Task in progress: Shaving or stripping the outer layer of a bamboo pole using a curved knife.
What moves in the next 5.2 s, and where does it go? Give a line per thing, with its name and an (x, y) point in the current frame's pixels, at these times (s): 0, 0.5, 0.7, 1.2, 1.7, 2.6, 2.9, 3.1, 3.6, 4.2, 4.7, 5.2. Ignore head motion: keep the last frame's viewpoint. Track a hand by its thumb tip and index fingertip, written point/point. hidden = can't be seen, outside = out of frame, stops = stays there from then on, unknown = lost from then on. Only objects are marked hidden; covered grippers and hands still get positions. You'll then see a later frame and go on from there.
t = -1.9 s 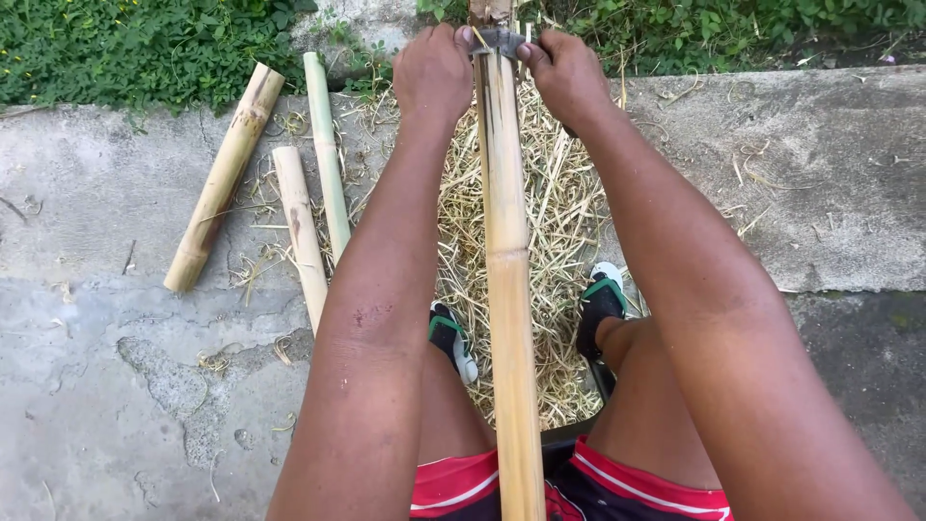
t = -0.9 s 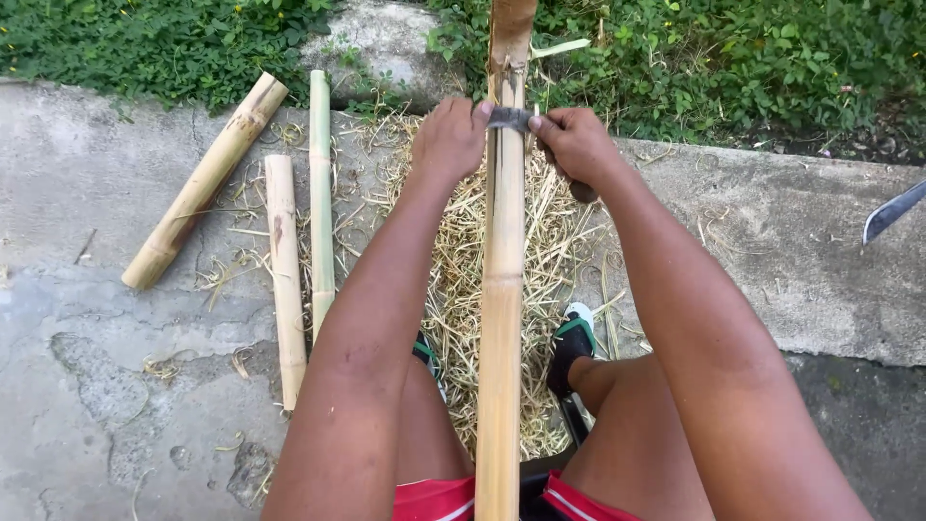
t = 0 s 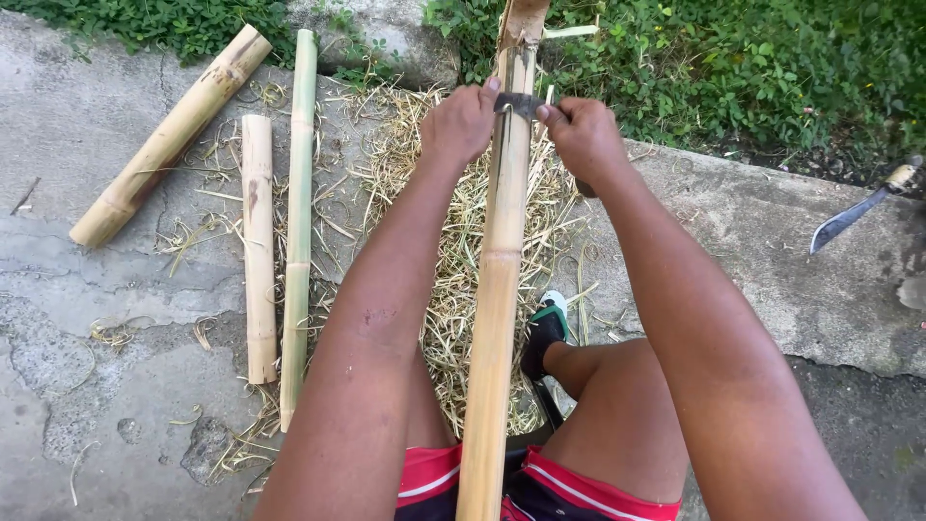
curved knife with dark handle: (543, 111) (537, 125) (532, 79) (528, 61) (527, 112) (524, 101) (527, 57) (524, 66) (522, 142) (523, 155) (521, 52) (512, 83)
left hand: (491, 80)/(480, 118) (487, 97)/(477, 128) (481, 49)/(475, 82) (480, 32)/(472, 67) (479, 82)/(472, 121) (470, 80)/(475, 113) (477, 32)/(478, 65) (475, 42)/(479, 75) (478, 122)/(479, 149) (467, 140)/(474, 165) (469, 37)/(479, 73) (465, 72)/(479, 102)
right hand: (540, 111)/(551, 138) (536, 127)/(545, 152) (532, 80)/(539, 104) (529, 59)/(541, 87) (527, 110)/(539, 142) (520, 102)/(534, 123) (521, 51)/(545, 80) (525, 64)/(542, 93) (519, 141)/(537, 166) (511, 158)/(537, 181) (517, 47)/(545, 82) (503, 81)/(536, 110)

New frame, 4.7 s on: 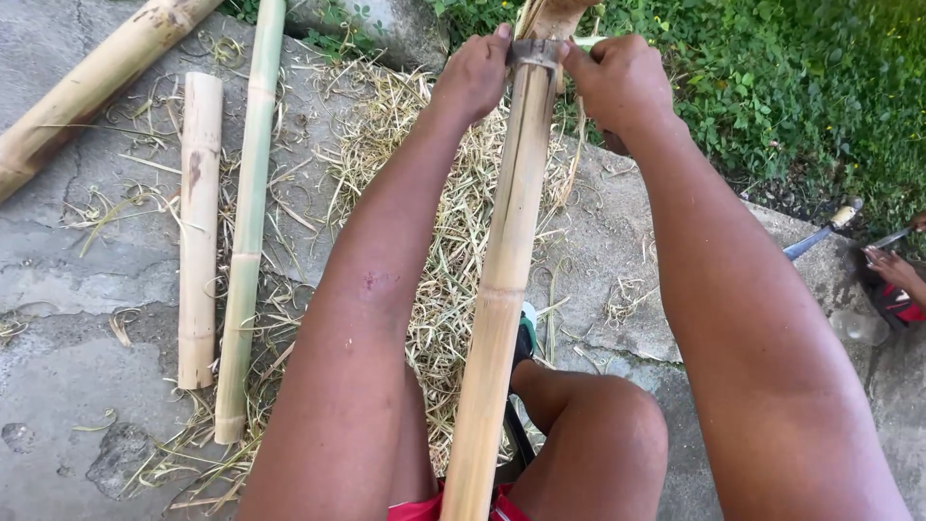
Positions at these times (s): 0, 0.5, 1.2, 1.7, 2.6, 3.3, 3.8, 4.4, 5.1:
curved knife with dark handle: (558, 55) (546, 88) (523, 215) (577, 314) (546, 243) (553, 77) (551, 117) (535, 258) (566, 60)
left hand: (502, 26)/(500, 67) (493, 65)/(497, 99) (473, 194)/(481, 211) (446, 312)/(438, 301) (516, 255)/(480, 197) (506, 50)/(487, 53) (505, 92)/(483, 108) (485, 249)/(449, 274) (527, 27)/(502, 37)
right hand: (564, 50)/(584, 93) (547, 85)/(572, 123) (529, 218)/(555, 248) (584, 323)/(564, 351) (558, 248)/(548, 279) (560, 73)/(565, 109) (559, 116)/(562, 147) (535, 256)/(550, 287) (570, 62)/(570, 95)

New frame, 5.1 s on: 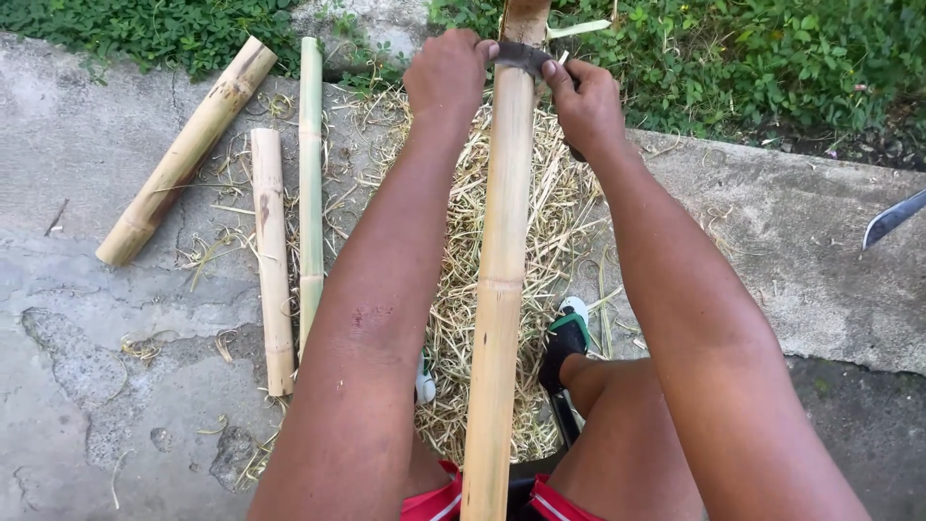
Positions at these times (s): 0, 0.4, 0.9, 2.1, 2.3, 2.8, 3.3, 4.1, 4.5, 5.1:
curved knife with dark handle: (543, 64) (542, 77) (549, 144) (612, 312) (614, 314) (548, 336) (536, 237) (542, 246) (536, 339) (535, 448)
left hand: (495, 43)/(476, 56) (496, 52)/(476, 61) (501, 127)/(479, 146) (516, 347)/(514, 354) (534, 349)/(497, 348) (530, 376)/(479, 326) (512, 207)/(480, 200) (510, 218)/(473, 190) (494, 322)/(466, 316) (487, 449)/(468, 458)
right hand: (547, 65)/(557, 95) (542, 76)/(548, 112) (552, 144)/(557, 174) (642, 328)/(597, 353) (642, 332)/(600, 356) (562, 340)/(559, 365) (540, 238)/(536, 267) (548, 248)/(546, 279) (541, 337)/(548, 364) (536, 446)/(538, 459)

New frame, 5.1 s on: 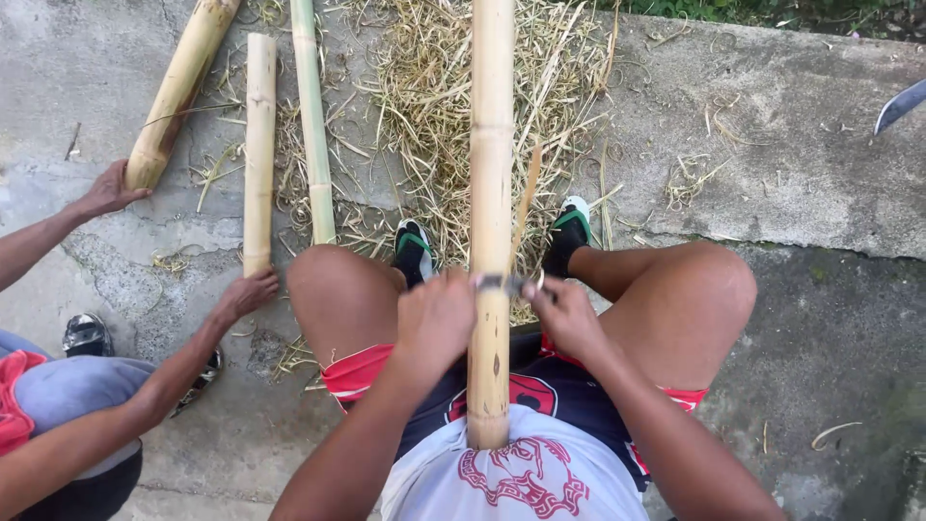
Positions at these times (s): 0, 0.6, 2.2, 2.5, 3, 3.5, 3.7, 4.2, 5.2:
curved knife with dark handle: (525, 288) (598, 233) (555, 99) (534, 34) outside outside outside (528, 7) outside
long tan bamboo pole: (492, 142) (494, 143) (479, 113) stops
left hand: (477, 280)/(461, 294) (499, 221)/(522, 227) (500, 157)/(447, 113) (470, 14)/(456, 12) unknown
right hand: (527, 290)/(532, 307) (638, 242)/(587, 266) (567, 115)/(560, 144) (540, 36)/(545, 70) outside outside outside (536, 19)/(542, 52) outside

